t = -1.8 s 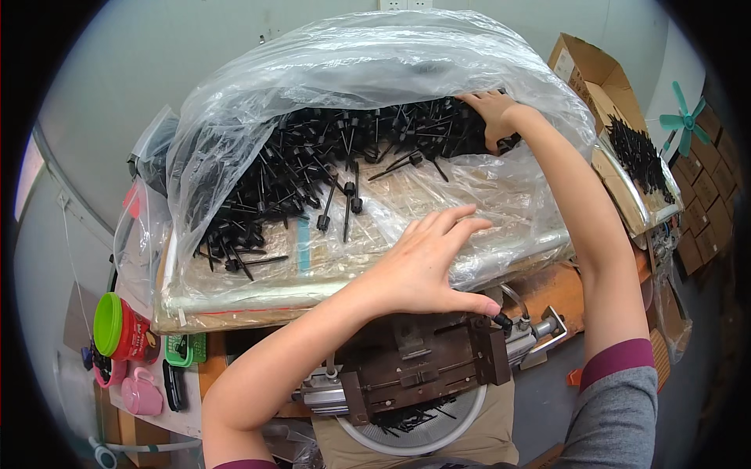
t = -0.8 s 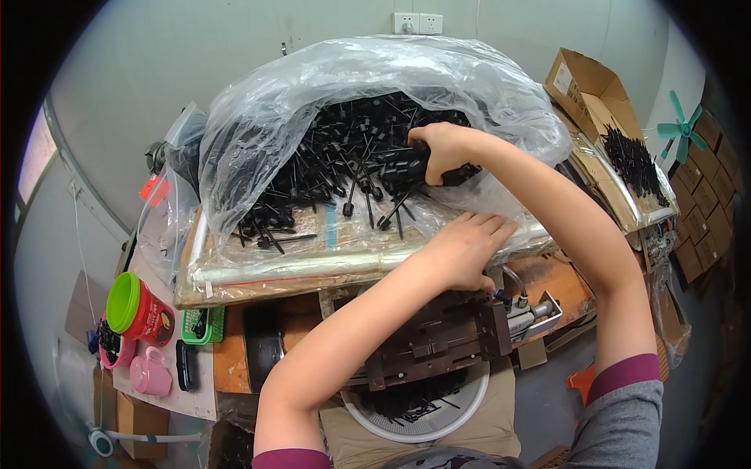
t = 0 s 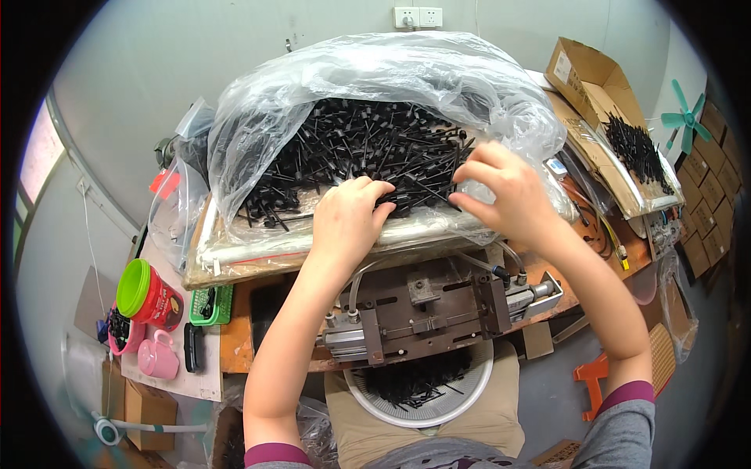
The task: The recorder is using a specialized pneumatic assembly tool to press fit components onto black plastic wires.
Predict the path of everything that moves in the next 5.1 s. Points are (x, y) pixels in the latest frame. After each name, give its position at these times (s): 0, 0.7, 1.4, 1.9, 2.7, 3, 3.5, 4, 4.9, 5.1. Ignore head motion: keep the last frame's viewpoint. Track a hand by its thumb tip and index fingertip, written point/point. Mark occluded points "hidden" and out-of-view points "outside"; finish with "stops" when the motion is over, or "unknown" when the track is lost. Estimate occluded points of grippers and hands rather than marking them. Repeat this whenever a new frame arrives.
black plastic stem with cap: (393, 197) (423, 294) (429, 315) hidden hidden hidden hidden hidden hidden hidden
black plastic stem with cap: hidden hidden (475, 166) (461, 318) (430, 321) hidden hidden hidden hidden hidden
black plastic stem with cap: hidden hidden hidden hidden (387, 222) (429, 309) (429, 320) hidden hidden hidden
black plastic stem with cap: hidden hidden hidden hidden hidden (434, 183) (436, 190) (447, 296) (472, 319) (444, 326)
black plastic stem with cap: hidden hidden hidden hidden hidden hidden hidden (461, 316) (429, 312) hidden
left hand: (388, 206)/(386, 186) (423, 336)/(424, 310) (441, 364)/(438, 350) (429, 333)/(428, 312) (399, 240)/(399, 217) (435, 367)/(441, 345) (437, 367)/(436, 353) (444, 360)/(442, 327) (434, 357)/(433, 336) (369, 228)/(366, 205)
right hand: (457, 198)/(461, 178) (444, 255)/(439, 237) (459, 177)/(453, 172) (465, 340)/(470, 322) (439, 333)/(449, 313) (453, 198)/(463, 181) (445, 197)/(453, 187) (456, 322)/(446, 309) (475, 356)/(476, 331) (457, 367)/(456, 355)

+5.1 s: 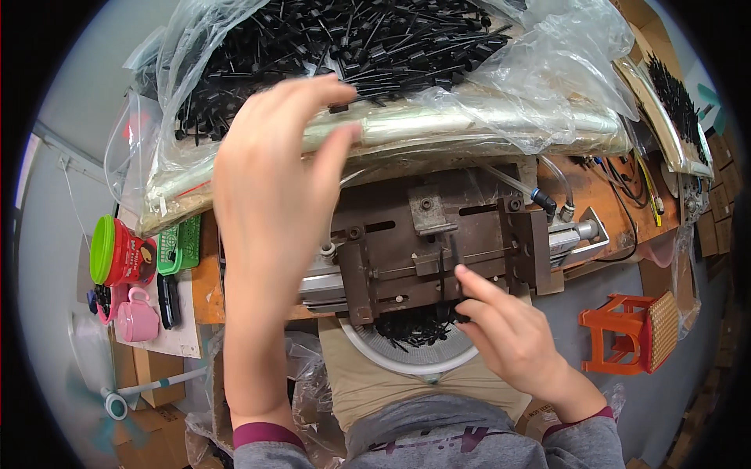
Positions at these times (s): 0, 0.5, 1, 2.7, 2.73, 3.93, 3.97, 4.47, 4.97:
black plastic stem with cap: (456, 270) (443, 254) hidden hidden hidden hidden hidden hidden hidden
black plastic stem with cap: (370, 98) (354, 146) (439, 259) hidden hidden hidden hidden hidden hidden
black plastic stem with cap: hidden hidden hidden (436, 255) (437, 255) (438, 277) (438, 277) hidden hidden
bunch of black plastic stems: hidden hidden hidden (533, 242) (536, 247) (485, 282) (486, 280) (548, 256) (453, 272)
black plastic stem with cap: hidden hidden hidden hidden hidden (486, 348) (482, 347) (438, 259) hidden
black plastic stem with cap: hidden hidden hidden hidden hidden hidden hidden (358, 99) (339, 93)
left hand: (344, 124)/(338, 90) (362, 195)/(355, 162) (440, 332)/(440, 313) (445, 321)/(445, 302) (446, 321)/(445, 302) (479, 374)/(480, 339) (476, 373)/(476, 341) (442, 325)/(443, 304) (325, 108)/(323, 81)
right hand: (471, 325)/(470, 311) (458, 323)/(456, 302) (467, 53)/(438, 19) (530, 263)/(540, 232) (528, 269)/(538, 238) (489, 322)/(484, 289) (490, 321)/(485, 288) (516, 317)/(535, 274) (466, 330)/(465, 313)

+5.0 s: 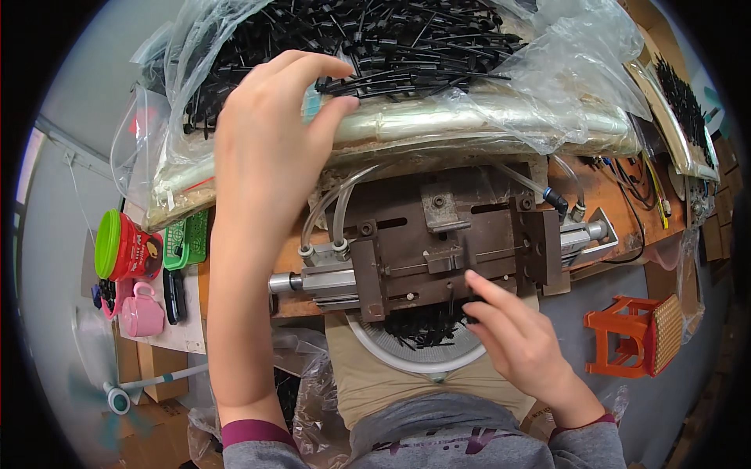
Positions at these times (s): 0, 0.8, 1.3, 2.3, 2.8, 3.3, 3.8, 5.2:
black plastic stem with cap: (358, 86) (435, 241) (449, 252) hidden hidden hidden hidden hidden
bunch of black plastic stems: hidden hidden (444, 59) (564, 46) (583, 217) (551, 273) (545, 290) (529, 288)
black plastic stem with cap: hidden hidden hidden (481, 85) (450, 259) (450, 257) hidden hidden
black plastic stem with cap: hidden hidden hidden hidden hidden hidden (487, 359) (451, 257)
left hand: (344, 101)/(342, 73) (434, 333)/(441, 303) (453, 319)/(453, 302) (460, 138)/(446, 78) (455, 335)/(453, 315) (464, 326)/(460, 299) (467, 401)/(470, 368) (450, 324)/(456, 302)
right hand: (478, 328)/(478, 311) (485, 72)/(448, 40) (465, 66)/(463, 44) (581, 42)/(538, 9) (582, 211)/(568, 185) (535, 281)/(528, 266) (538, 310)/(526, 294) (522, 292)/(522, 257)

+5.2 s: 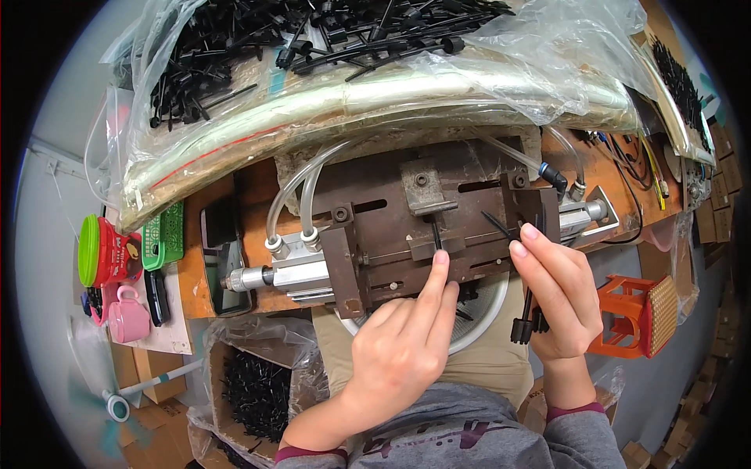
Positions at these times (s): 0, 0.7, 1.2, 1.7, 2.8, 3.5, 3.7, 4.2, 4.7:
bunch of black plastic stems: (526, 276) (531, 265) (503, 284) (542, 244) (439, 244) hidden hidden hidden hidden
black plastic stem with cap: hidden hidden (489, 290) (438, 241) hidden hidden hidden hidden hidden
bunch of black plastic stems: hidden hidden hidden hidden (367, 40) outside outside outside (554, 202)
black plastic stem with cap: hidden hidden hidden hidden hidden (433, 59) (411, 26) (412, 54) (443, 244)
left hand: (440, 314)/(445, 290) (451, 324)/(453, 299) (485, 339)/(482, 309) (441, 320)/(444, 295) (445, 323)/(446, 303) (449, 308)/(448, 286) (473, 306)/(465, 254) (417, 145)/(425, 98) (448, 317)/(451, 296)
right hand: (518, 278)/(518, 241) (520, 281)/(522, 238) (500, 304)/(494, 257) (533, 259)/(537, 222) (406, 35)/(358, 11) outside outside outside (534, 198)/(557, 167)

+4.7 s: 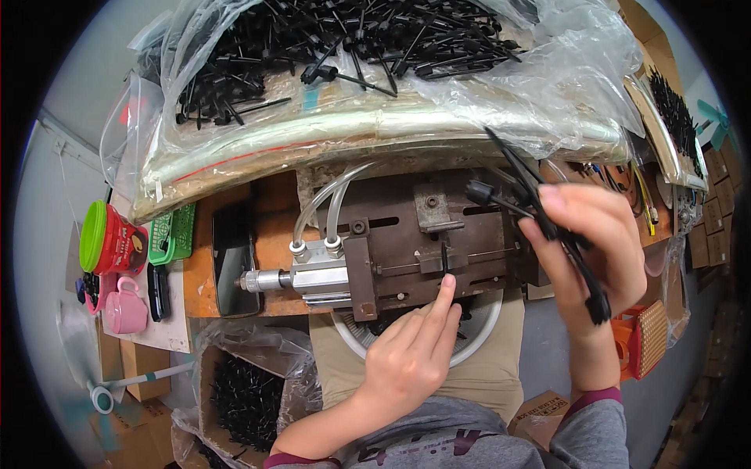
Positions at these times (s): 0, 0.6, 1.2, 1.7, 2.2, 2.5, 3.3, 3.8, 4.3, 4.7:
bunch of black plastic stems: (546, 223) (498, 298) (550, 295) (542, 311) (569, 288) (540, 311) (559, 269) (527, 312) (553, 276) (558, 298)
black plastic stem with cap: hidden (470, 292) (442, 258) (445, 271) hidden hidden hidden hidden hidden hidden
black plastic stem with cap: hidden hidden hidden (510, 326) (440, 260) (441, 255) hidden hidden hidden hidden
black plastic stem with cap: hidden hidden hidden hidden hidden hidden (438, 272) (442, 257) hidden hidden
left hand: (447, 328)/(452, 308) (468, 335)/(470, 308) (442, 325)/(446, 303) (466, 365)/(488, 335) (441, 326)/(444, 305) (446, 326)/(451, 301) (437, 349)/(448, 329) (443, 324)/(451, 304) (445, 332)/(447, 316) (443, 325)/(446, 303)
right hand: (529, 220)/(549, 194) (492, 338)/(488, 318) (523, 305)/(543, 297) (513, 332)/(524, 312) (541, 287)/(551, 272) (525, 311)/(527, 284) (530, 268)/(542, 253) (519, 310)/(522, 309) (599, 275)/(550, 243) (546, 341)/(563, 296)

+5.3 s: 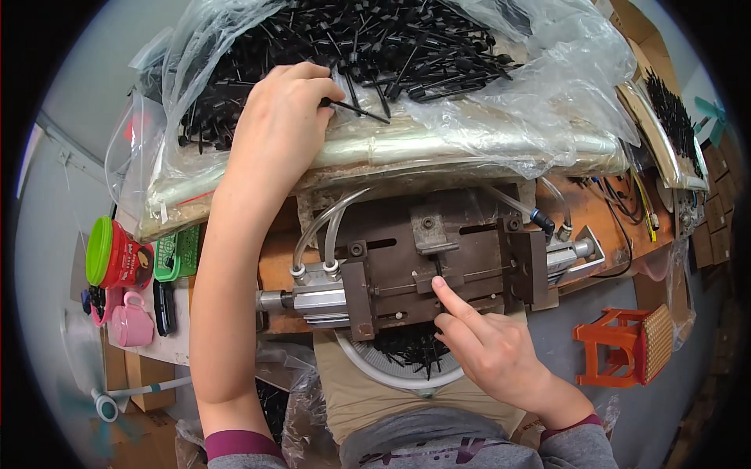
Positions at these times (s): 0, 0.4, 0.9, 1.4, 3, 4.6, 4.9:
black plastic stem with cap: (350, 109) (342, 84) (449, 273) (443, 266) hidden hidden hidden
bunch of black plastic stems: hidden hidden (401, 59) (421, 38) (558, 310) (539, 306) (449, 286)
left hand: (325, 108)/(333, 88) (330, 114)/(324, 90) (452, 358)/(451, 338) (446, 334)/(447, 319) (442, 340)/(445, 320) (445, 344)/(448, 322) (398, 126)/(405, 101)
right hand: (457, 336)/(453, 326) (458, 310)/(466, 289) (417, 69)/(399, 42) (433, 57)/(426, 48) (531, 288)/(535, 276) (516, 336)/(532, 306) (467, 344)/(464, 328)

